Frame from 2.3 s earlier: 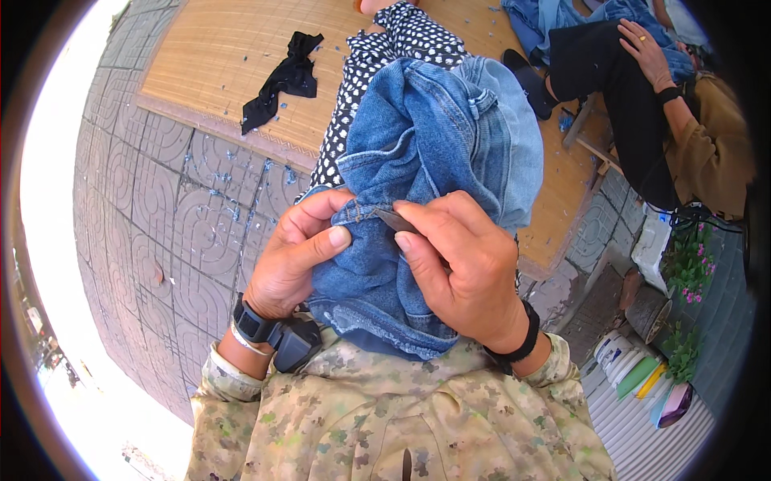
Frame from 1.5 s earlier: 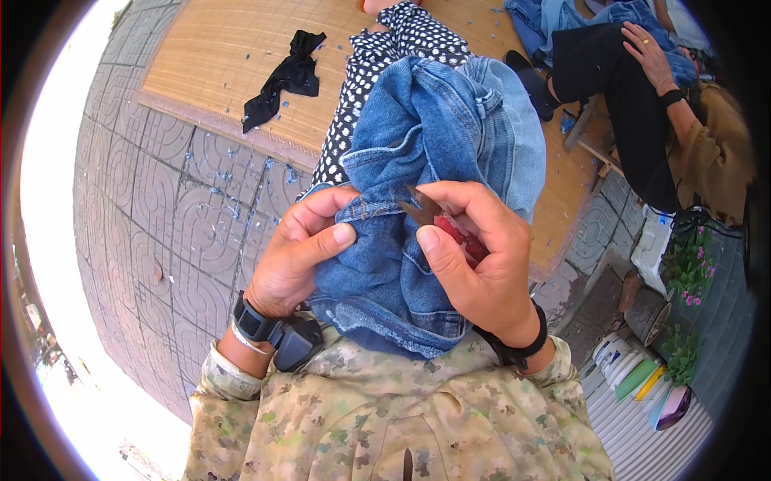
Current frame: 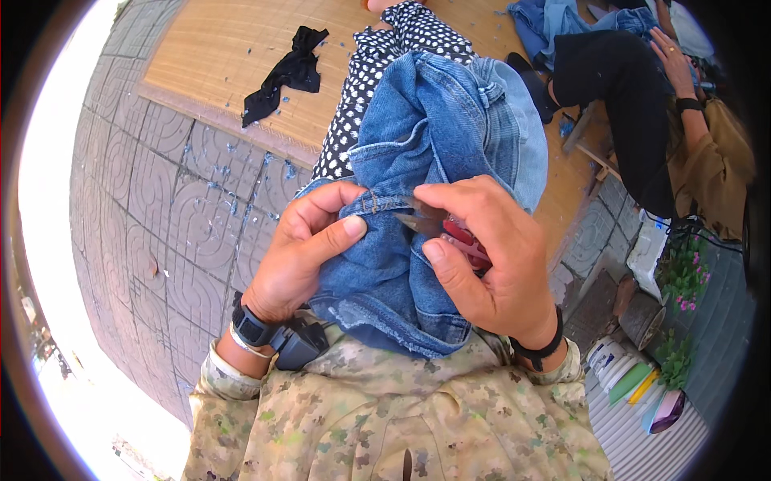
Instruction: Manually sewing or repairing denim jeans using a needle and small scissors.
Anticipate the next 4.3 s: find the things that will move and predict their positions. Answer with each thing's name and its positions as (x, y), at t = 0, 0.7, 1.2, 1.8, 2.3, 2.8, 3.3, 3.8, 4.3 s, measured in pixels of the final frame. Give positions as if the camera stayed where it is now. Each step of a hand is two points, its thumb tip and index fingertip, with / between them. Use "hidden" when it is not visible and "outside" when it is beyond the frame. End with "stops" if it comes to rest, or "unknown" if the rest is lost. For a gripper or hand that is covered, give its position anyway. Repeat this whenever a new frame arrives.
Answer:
small red-handled thread snips: (446, 228) (437, 227) (440, 227) (438, 228) (438, 224) (452, 216) (407, 222) (416, 219) (443, 191)
right hand: (438, 236)/(433, 190) (432, 233)/(422, 197) (437, 235)/(426, 197) (435, 234)/(423, 195) (429, 232)/(416, 191) (429, 221)/(429, 161) (413, 214)/(381, 167) (413, 225)/(380, 174) (416, 203)/(422, 139)

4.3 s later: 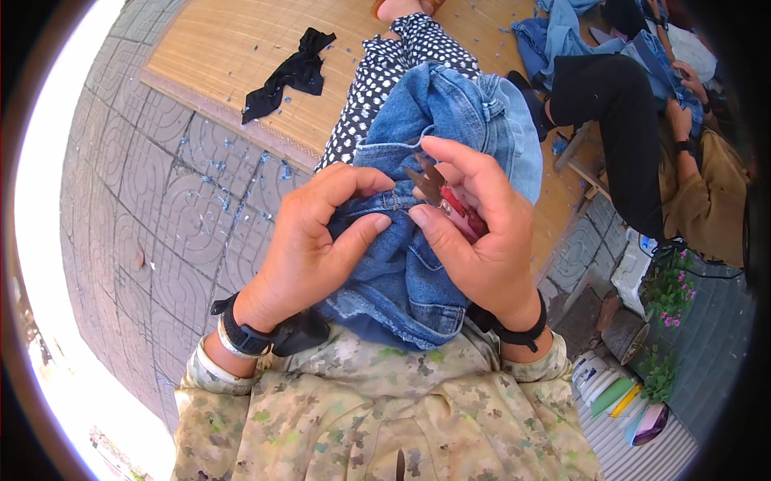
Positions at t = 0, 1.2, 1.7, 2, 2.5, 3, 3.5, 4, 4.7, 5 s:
small red-handled thread snips: (448, 198) (419, 212) (444, 202) (451, 218) (440, 231) (440, 225) (438, 228) (438, 232) (434, 230) (428, 231)
left hand: (381, 220)/(384, 190) (381, 212)/(384, 200) (384, 216)/(384, 201) (385, 229)/(383, 204) (384, 233)/(385, 205) stops
right hand: (421, 208)/(432, 148) (430, 224)/(422, 198) (437, 212)/(433, 189) (447, 228)/(444, 199) (448, 240)/(439, 210) (439, 236)/(427, 209) (442, 240)/(436, 210) (445, 243)/(439, 215) (441, 245)/(431, 215) (436, 243)/(431, 217)

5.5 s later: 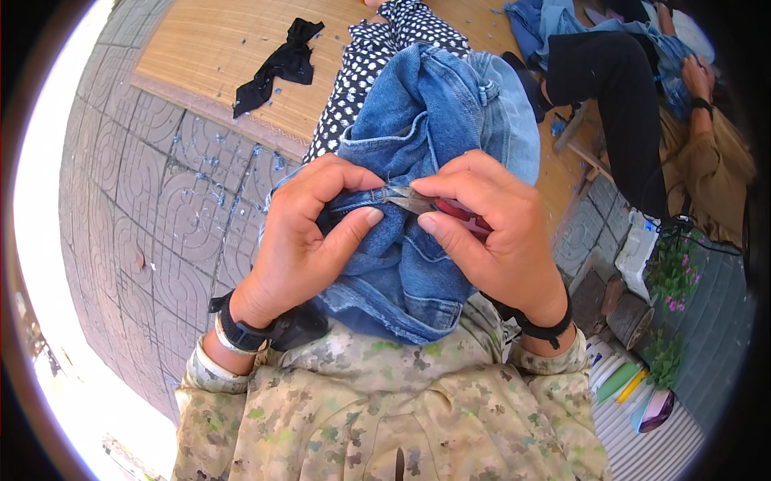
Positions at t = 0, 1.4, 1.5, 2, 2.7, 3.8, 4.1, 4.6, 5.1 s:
small red-handled thread snips: (436, 204) (448, 191) (440, 200) (409, 206) (459, 187) (412, 207) (408, 208) (403, 207) (410, 206)
left hand: (373, 216)/(370, 189) (374, 211)/(374, 192) (374, 213)/(373, 193) (373, 214)/(373, 192) (371, 222)/(367, 194) (366, 217)/(358, 190) (368, 217)/(358, 198) stops
right hand: (431, 218)/(423, 191) (431, 206)/(428, 182) (433, 209)/(426, 181) (424, 217)/(414, 190) (442, 195)/(441, 163) (427, 222)/(420, 192) (424, 222)/(416, 196) (421, 220)/(413, 198) (428, 218)/(414, 193)

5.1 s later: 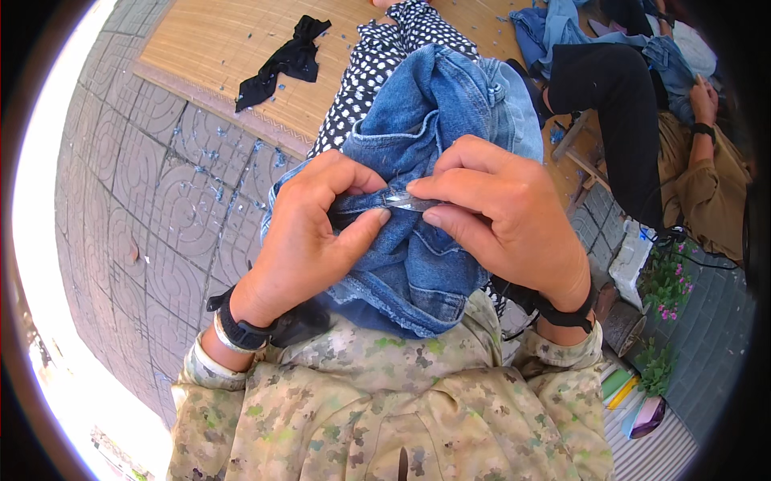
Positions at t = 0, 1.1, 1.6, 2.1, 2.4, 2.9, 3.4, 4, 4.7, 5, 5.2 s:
blue denim jeans: (407, 178) (417, 175) (414, 176) (416, 188) (428, 191) (411, 186) (423, 194) (439, 212) (399, 161) (414, 161) (421, 164)
small red-handled thread snips: (422, 204) (439, 199) (440, 197) (464, 180) (501, 168) (531, 191) (510, 189) (608, 272) (582, 237) stops
left hand: (377, 215)/(370, 193) (364, 200)/(371, 190) (363, 199)/(371, 190) (350, 186)/(349, 182) (391, 179)/(376, 172) (255, 121)/(256, 144) (355, 229)/(338, 208) (301, 164)/(304, 155) (235, 97)/(227, 78) (395, 220)/(389, 192) (432, 206)/(420, 168)
right hand: (439, 217)/(427, 192) (442, 208)/(440, 188) (436, 202)/(435, 187) (458, 190)/(449, 172) (493, 175)/(484, 149) (497, 181)/(508, 158) (485, 181)/(491, 173) (594, 264)/(594, 253) (566, 235)/(561, 223) stops

